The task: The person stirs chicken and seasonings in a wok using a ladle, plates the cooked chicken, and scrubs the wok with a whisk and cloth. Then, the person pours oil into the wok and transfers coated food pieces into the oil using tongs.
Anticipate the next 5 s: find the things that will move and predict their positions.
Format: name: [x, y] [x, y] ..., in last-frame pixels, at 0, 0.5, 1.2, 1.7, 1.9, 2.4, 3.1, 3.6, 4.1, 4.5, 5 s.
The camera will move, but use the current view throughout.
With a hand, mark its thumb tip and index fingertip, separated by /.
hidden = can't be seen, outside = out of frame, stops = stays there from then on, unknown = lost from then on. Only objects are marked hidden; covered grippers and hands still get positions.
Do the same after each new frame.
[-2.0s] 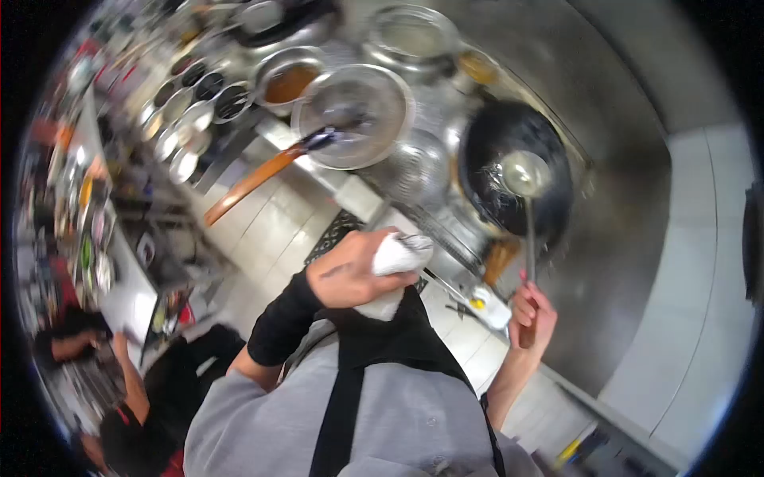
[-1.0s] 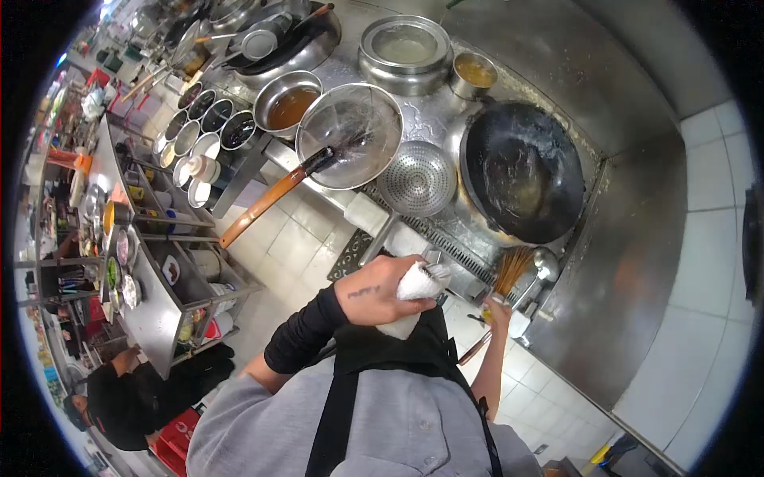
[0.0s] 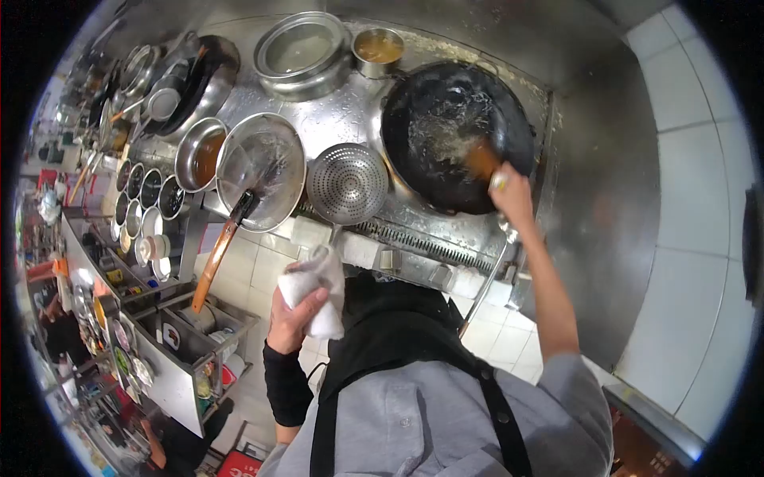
white cloth: [316, 290] [348, 289] [453, 218] [432, 224] [420, 212] [391, 198] [434, 222] [405, 242] [362, 303] [460, 216] [459, 210]
bamboo wok brush: [485, 163] [488, 151] [576, 177] [507, 159] [476, 154] [420, 102] [463, 160] [417, 129] [440, 148] [432, 149] [503, 137]
black wok: [457, 137] [457, 137] [459, 140] [455, 146] [446, 139] [421, 107] [442, 142] [459, 138] stops
left hand: [324, 292]/[315, 265] [343, 278]/[351, 273] [449, 192]/[454, 206] [431, 209]/[434, 213] [418, 196]/[422, 201] [394, 181]/[402, 193] [430, 202]/[431, 215] [417, 231]/[415, 237] [374, 299]/[367, 287] [449, 233]/[456, 212] [447, 224]/[448, 209]
right hand: [490, 177]/[495, 168] [489, 171]/[495, 160] [561, 217]/[570, 198] [516, 209]/[528, 184] [490, 197]/[495, 169] [424, 121]/[407, 107] [482, 192]/[489, 170] [440, 162]/[448, 145] [474, 162]/[477, 147] [467, 164]/[469, 146] [504, 172]/[511, 154]

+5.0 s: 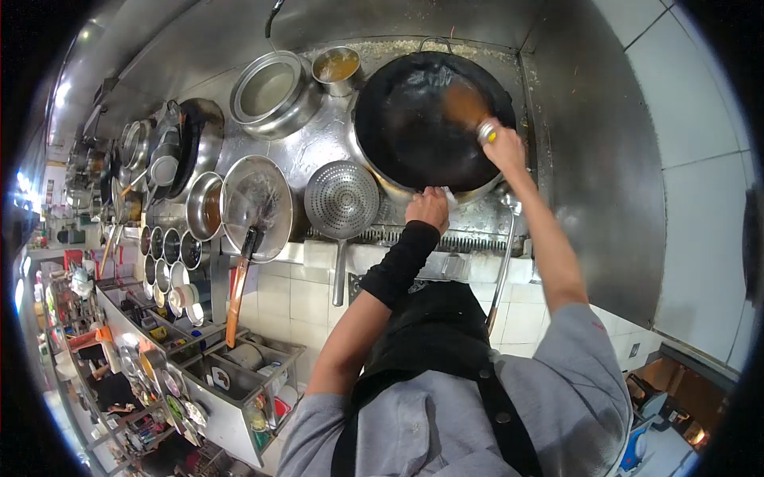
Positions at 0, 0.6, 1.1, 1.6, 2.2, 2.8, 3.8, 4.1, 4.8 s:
white cloth: [444, 194] [444, 199] [445, 197] [442, 197] [442, 195] [443, 197] [444, 196] [443, 196] [231, 300]
bamboo wok brush: [469, 110] [437, 136] [419, 124] [395, 133] [490, 96] [417, 160] [464, 79] [451, 139] [487, 230]
left hand: [436, 212]/[433, 196] [437, 214]/[428, 200] [438, 212]/[431, 199] [436, 210]/[428, 198] [435, 213]/[426, 197] [437, 213]/[427, 197] [437, 204]/[428, 198] [440, 200]/[434, 201] [229, 292]/[225, 291]
right hand: [478, 143]/[480, 123] [448, 169]/[453, 148] [439, 154]/[443, 137] [431, 140]/[430, 122] [477, 141]/[484, 121] [449, 175]/[449, 158] [451, 122]/[459, 106] [477, 165]/[480, 144] [454, 263]/[468, 251]

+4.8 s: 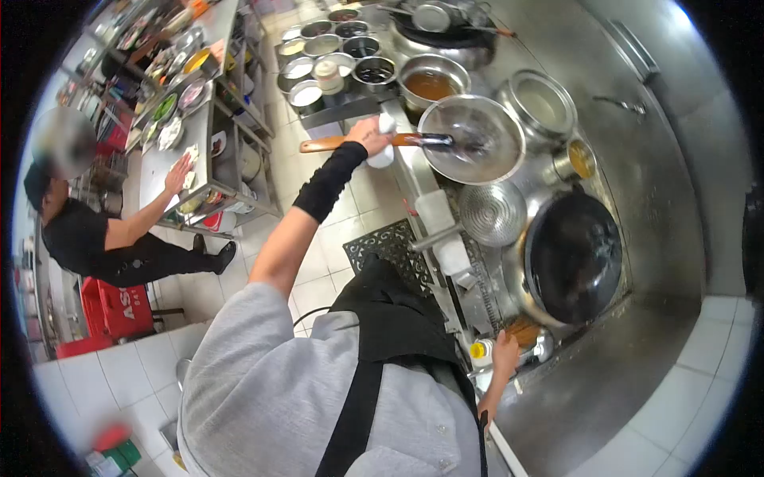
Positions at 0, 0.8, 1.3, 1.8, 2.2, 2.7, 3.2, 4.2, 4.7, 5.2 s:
white cloth: [383, 141] [361, 206] [415, 141] [416, 146] [438, 123] [528, 124] [575, 162] hidden hidden hidden
mesh strainer with wooden handle: [460, 141] [536, 146] [618, 273] [614, 309] [610, 302] [595, 299] [582, 284] [577, 285] stops
steel oil pot: [466, 143] [466, 143] [461, 141] [460, 140] [475, 142] [543, 162] [567, 192] [585, 242] [574, 231] [576, 228]
left hand: [396, 136]/[388, 130] [371, 191]/[370, 195] [426, 116]/[417, 133] [431, 135]/[425, 137] [447, 119]/[445, 115] [543, 127]/[539, 119] [589, 166]/[588, 159] [618, 268]/[615, 260] [614, 257]/[612, 248] [617, 242]/[612, 234]
right hand: [499, 330]/[508, 335] [465, 255]/[465, 256] [537, 338]/[535, 337] [545, 356]/[542, 358] [540, 352]/[537, 355] [525, 354]/[523, 358] [521, 358]/[519, 364] [516, 361]/[515, 371] stops

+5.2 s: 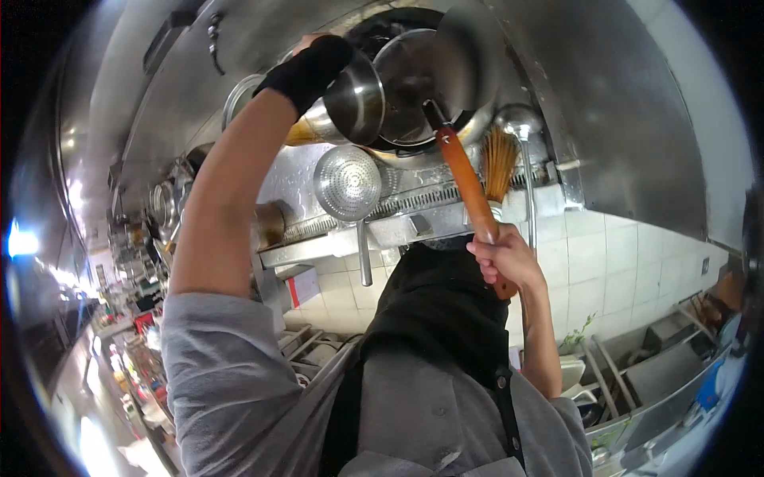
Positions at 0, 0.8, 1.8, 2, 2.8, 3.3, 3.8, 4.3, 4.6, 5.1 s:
long steel ladle: [528, 179] [528, 179] [528, 179] [528, 179] [528, 179] [528, 179] [528, 179] [528, 179] [530, 185] [449, 262]
white cloth: hidden [284, 242] [320, 325] [312, 321] [392, 233] stops
mesh strainer with wooden handle: [420, 95] [234, 134] [270, 232] stops
steel oil pot: [340, 104] [272, 217] stops
left hand: [341, 52]/[335, 58] [270, 237]/[275, 239] [315, 323]/[317, 318] [304, 319]/[299, 308] [396, 246]/[362, 240] [431, 323]/[420, 309] [419, 346]/[406, 329] [404, 348]/[393, 328] [365, 367]/[355, 346] [351, 376]/[355, 367]
right hand: [471, 247]/[483, 248] [286, 212]/[283, 199] [390, 159]/[402, 160] [388, 163]/[399, 164] [465, 316]/[462, 310] [461, 269]/[461, 271] [499, 206]/[493, 205] [487, 256]/[485, 242] [528, 254]/[535, 253] [432, 336]/[439, 334]

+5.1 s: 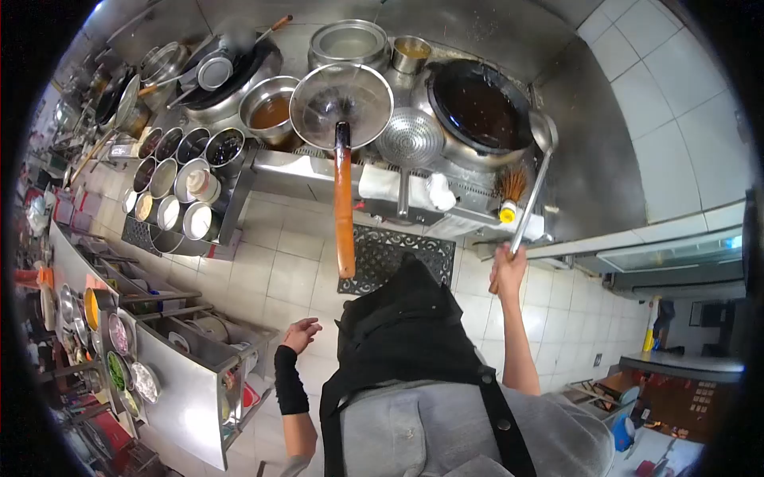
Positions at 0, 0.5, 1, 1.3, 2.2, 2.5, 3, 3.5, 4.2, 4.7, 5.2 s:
long steel ladle: [535, 188] [308, 112] [260, 122] [270, 120] [382, 81] [472, 96] [544, 125] [551, 149] [535, 146] [543, 172] [544, 184]
left hand: [317, 326]/[318, 320] [319, 369]/[323, 367] [348, 382]/[352, 378] [347, 381]/[345, 375] [330, 355]/[331, 349] [328, 346]/[328, 342] [330, 349]/[334, 348] [358, 287]/[357, 286] [510, 316]/[541, 283] [441, 279]/[456, 255] [397, 279]/[400, 256]
right hand: [499, 249]/[503, 250] [330, 163]/[329, 162] [269, 131]/[270, 131] [275, 111]/[280, 111] [414, 83]/[395, 93] [501, 109]/[487, 113] [542, 161]/[541, 166] [542, 204]/[547, 190] [527, 208]/[532, 197] [525, 198]/[526, 203] [475, 255]/[478, 254]

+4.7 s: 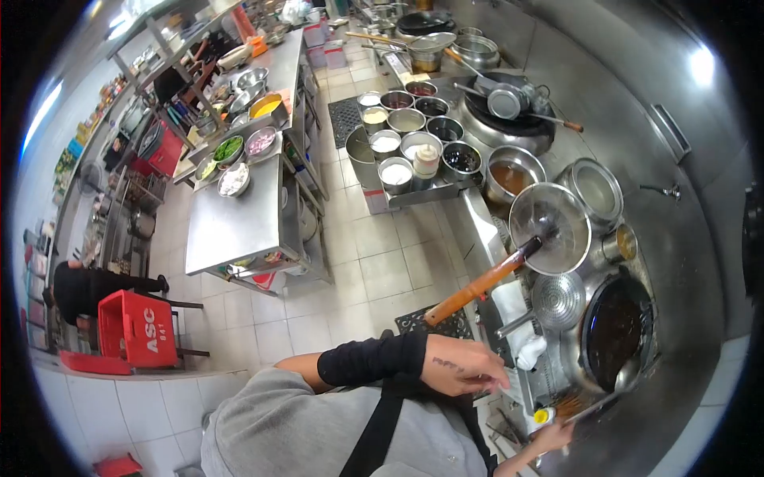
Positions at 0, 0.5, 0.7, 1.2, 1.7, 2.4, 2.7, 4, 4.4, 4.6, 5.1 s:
steel bowl of white coated food pieces: [234, 180] [234, 180] [234, 180] [234, 180] [234, 180] [234, 180] [234, 180] [234, 180] [243, 183] [256, 185] [336, 182]
left hand: [485, 386]/[507, 386] [464, 357]/[480, 350] [430, 341]/[444, 334] [242, 284]/[248, 273] [260, 340]/[271, 345] [338, 347]/[337, 343] [325, 360]/[333, 360] [289, 328]/[292, 329] [283, 333]/[284, 330] [291, 345]/[292, 345] [286, 373]/[296, 371]
right hand: [567, 416]/[563, 419] [496, 411]/[498, 413] [470, 399]/[471, 403] [341, 307]/[346, 299] [292, 265]/[296, 262] [271, 241]/[276, 237] [260, 220]/[265, 220] [243, 179]/[246, 181] [248, 180]/[256, 185] [255, 183]/[266, 189] [352, 198]/[357, 197]

